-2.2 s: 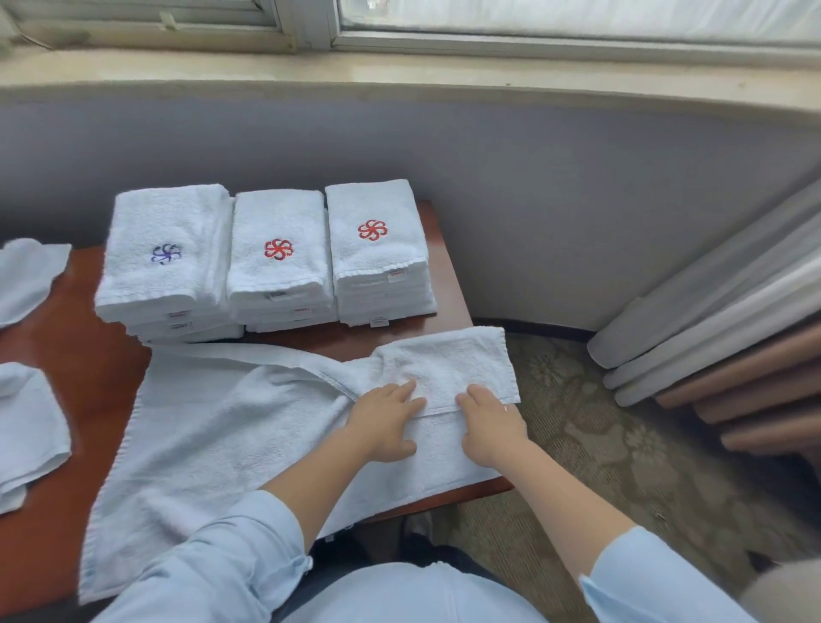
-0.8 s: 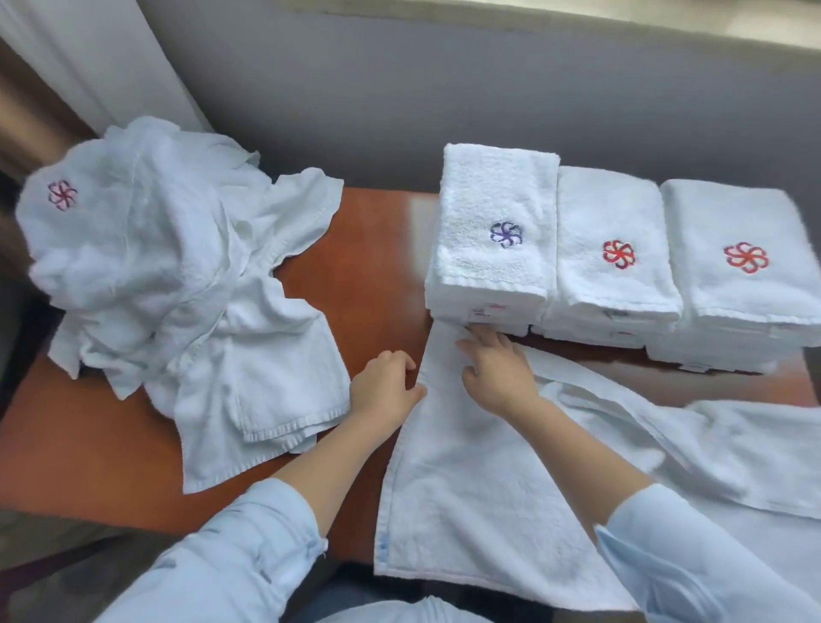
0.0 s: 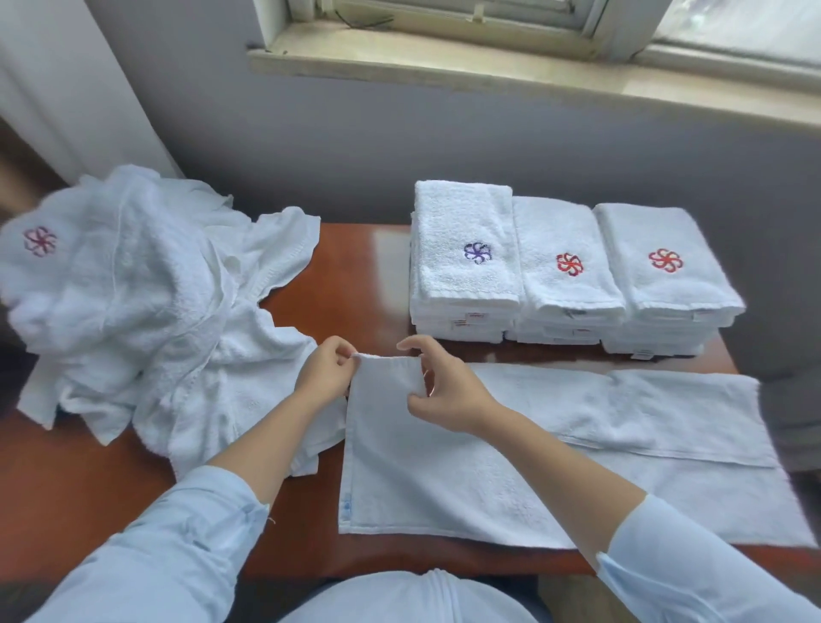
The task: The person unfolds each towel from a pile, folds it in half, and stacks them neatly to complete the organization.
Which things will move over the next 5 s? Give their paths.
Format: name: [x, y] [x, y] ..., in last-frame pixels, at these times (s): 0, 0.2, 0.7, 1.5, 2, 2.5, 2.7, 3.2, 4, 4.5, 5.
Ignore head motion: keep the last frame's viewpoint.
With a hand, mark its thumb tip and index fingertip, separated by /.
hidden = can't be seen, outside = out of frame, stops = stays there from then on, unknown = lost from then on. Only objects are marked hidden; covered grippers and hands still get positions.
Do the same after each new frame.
white towel with red flower: [552, 450] [562, 448] [562, 457] [565, 458] [576, 456] [579, 442] [580, 446] [590, 448] [588, 441] [592, 452] [581, 468]
left hand: [357, 354]/[354, 358] [340, 357]/[348, 353] [434, 402]/[438, 381] [585, 390]/[582, 373] [587, 365]/[580, 365] [641, 418]/[617, 370] [669, 449]/[632, 382] [667, 459]/[663, 381] [588, 475]/[562, 419] [466, 528]/[433, 467] [376, 572]/[394, 540]
right hand: [412, 400]/[398, 350] [404, 439]/[382, 411] [502, 410]/[488, 392] [656, 412]/[643, 380] [671, 378]/[658, 375] [701, 442]/[673, 403] [718, 452]/[677, 399] [780, 409]/[758, 408] [647, 460]/[614, 425] [534, 518]/[502, 475] [494, 583]/[476, 532]

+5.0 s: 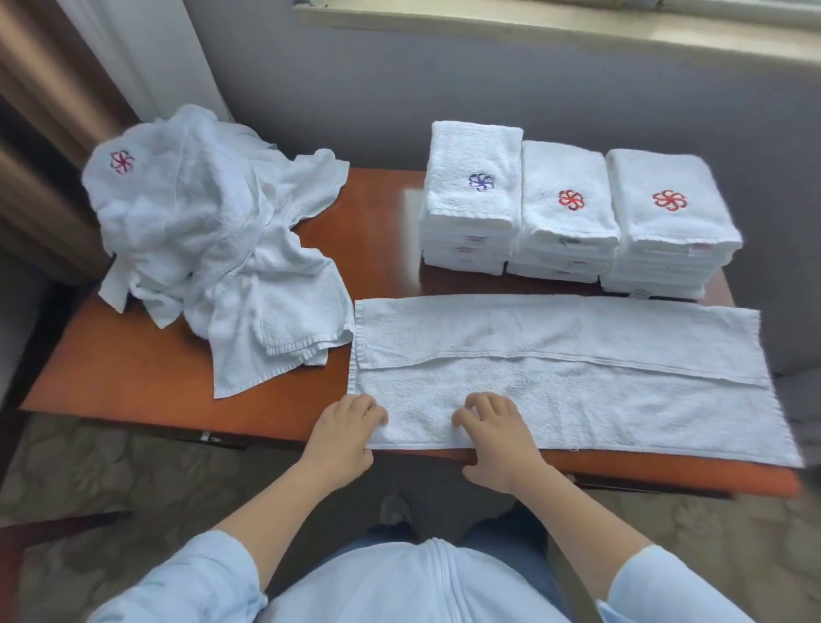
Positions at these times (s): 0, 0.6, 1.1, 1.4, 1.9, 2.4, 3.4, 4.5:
white towel with red flower: [558, 375] [550, 376] [561, 326] [563, 328] [546, 337] [542, 345] [591, 356] [587, 363]
left hand: [367, 442]/[384, 421] [363, 392]/[365, 405] [357, 323]/[366, 329] [374, 342]/[391, 317] [487, 343]/[499, 323] [594, 381]/[617, 361] [691, 370]/[680, 367] [508, 367]/[507, 331]
right hand: [469, 466]/[458, 425] [507, 437]/[491, 430] [509, 306]/[499, 310] [513, 317]/[496, 320] [550, 354]/[553, 322] [681, 437]/[689, 399] [791, 385]/[786, 385] [545, 362]/[529, 328]

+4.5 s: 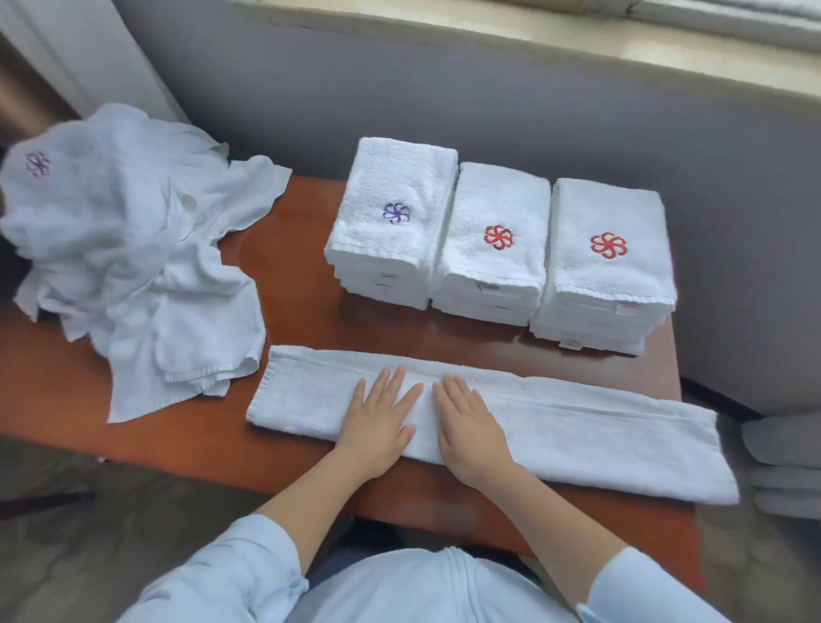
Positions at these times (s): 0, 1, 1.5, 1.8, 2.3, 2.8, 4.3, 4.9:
white towel with red flower: [494, 421] [472, 417] [494, 425] [533, 439] [554, 430] [551, 428] [449, 423] [453, 426]
left hand: [412, 417]/[418, 376] [316, 374]/[294, 360] [360, 363]/[351, 359] [440, 366]/[433, 372] [456, 407]/[467, 385] [485, 430]/[474, 375] [525, 461]/[534, 431] [564, 456]/[572, 429]
right hand: [448, 417]/[439, 376] [369, 387]/[403, 353] [369, 381]/[368, 375] [404, 412]/[400, 387] [526, 440]/[528, 404] [511, 436]/[524, 386] [577, 449]/[603, 416] [596, 454]/[605, 446]

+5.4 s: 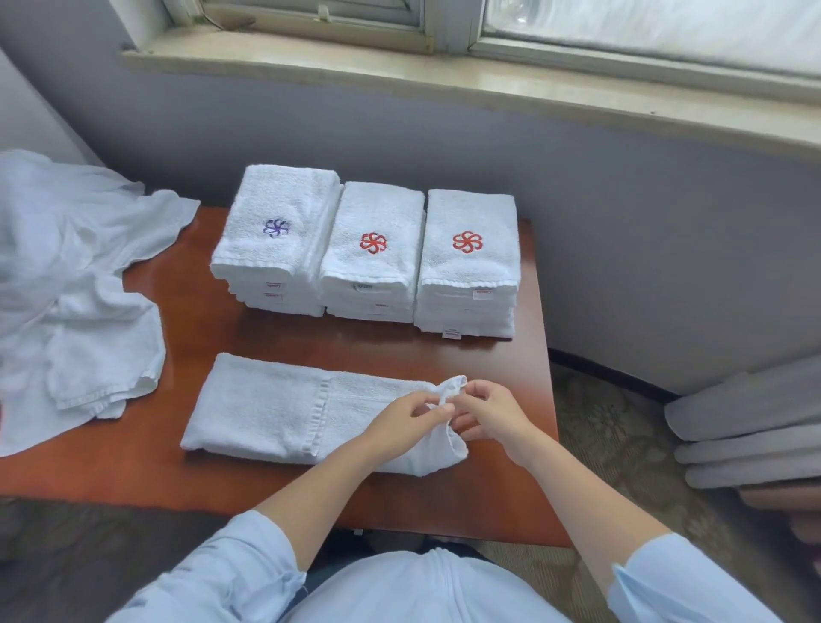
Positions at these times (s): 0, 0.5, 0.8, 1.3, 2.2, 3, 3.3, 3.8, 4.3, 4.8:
white towel with red flower: [327, 415] [296, 411] [260, 401] [267, 408] [274, 409] [302, 422] [307, 424] [305, 428] [345, 345] [379, 229]
left hand: [453, 406]/[452, 406] [303, 369]/[306, 371] [209, 367]/[221, 364] [200, 371]/[202, 336] [228, 420]/[259, 362] [261, 455]/[269, 395] [251, 429]/[274, 388] [239, 431]/[278, 385] [265, 357]/[295, 291] [316, 240]/[333, 176]
right hand: [451, 402]/[454, 406] [358, 344]/[340, 342] [287, 363]/[277, 352] [269, 397]/[291, 366] [267, 410]/[287, 371] [314, 433]/[356, 404] [319, 453]/[338, 423] [303, 461]/[330, 417] [331, 397]/[371, 327] [398, 251]/[402, 189]

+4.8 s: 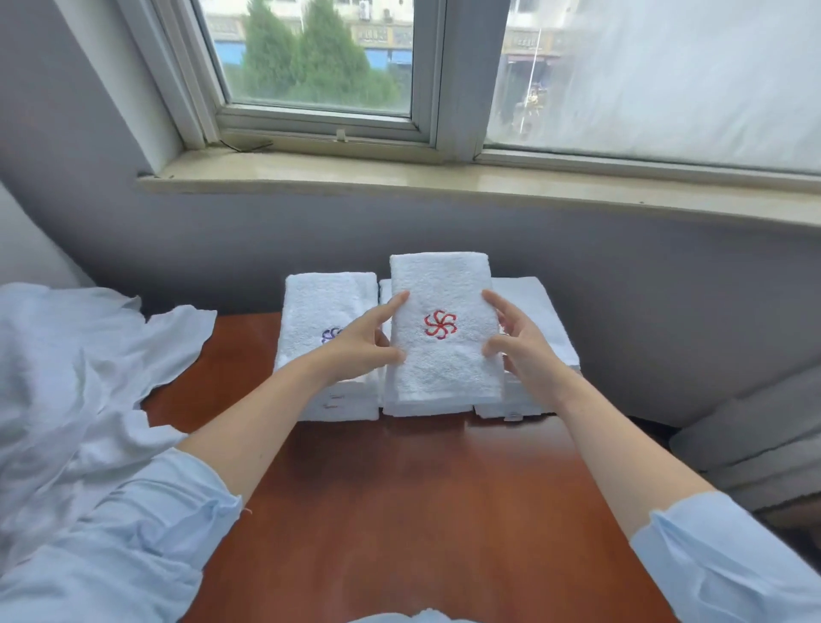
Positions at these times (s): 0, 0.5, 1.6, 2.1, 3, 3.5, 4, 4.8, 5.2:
white towel with red flower: [443, 329] [422, 328] [421, 318] stops
white towel with purple flower: hidden hidden [57, 519] [57, 519] outside outside outside outside outside
left hand: [401, 353]/[410, 290] [386, 347]/[394, 297] [259, 392]/[237, 366] [41, 471]/[22, 440] outside outside outside [304, 536]/[284, 541] [313, 464]/[299, 489]
right hand: [487, 355]/[478, 295] [461, 342]/[448, 299] [306, 379]/[282, 345] [113, 438]/[88, 401] [56, 370]/[63, 365] outside outside [478, 518]/[466, 517] [621, 503]/[623, 552]

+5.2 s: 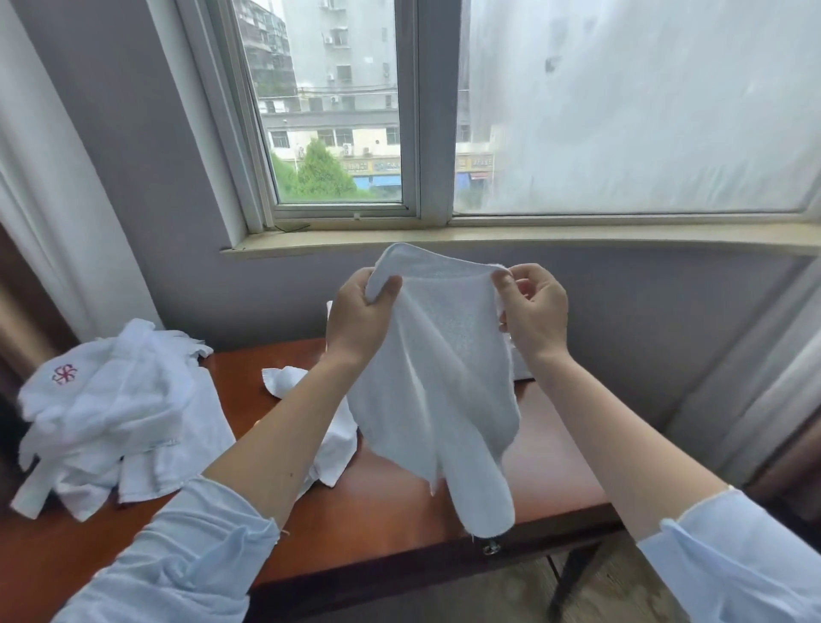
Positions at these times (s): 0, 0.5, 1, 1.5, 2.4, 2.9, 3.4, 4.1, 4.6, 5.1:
white towel with purple flower: [436, 379] [444, 374] [394, 381] [416, 437] [419, 463] [421, 466] [450, 442] [507, 421] [467, 440] [469, 433]
left hand: [395, 274]/[387, 296] [383, 268]/[377, 277] [364, 334]/[350, 342] [378, 452]/[378, 452] [454, 415]/[473, 407] [460, 414]/[472, 395] [495, 389]/[488, 401] [517, 347]/[522, 339] [548, 444]/[538, 439] [533, 445]/[529, 442]
right hand: [500, 266]/[504, 284] [491, 283]/[491, 284] [449, 349]/[456, 355] [451, 470]/[439, 469] [485, 453]/[469, 453] [506, 439]/[508, 439] [532, 376]/[528, 370] [557, 351]/[561, 346] [577, 420]/[571, 406] [581, 445]/[570, 437]

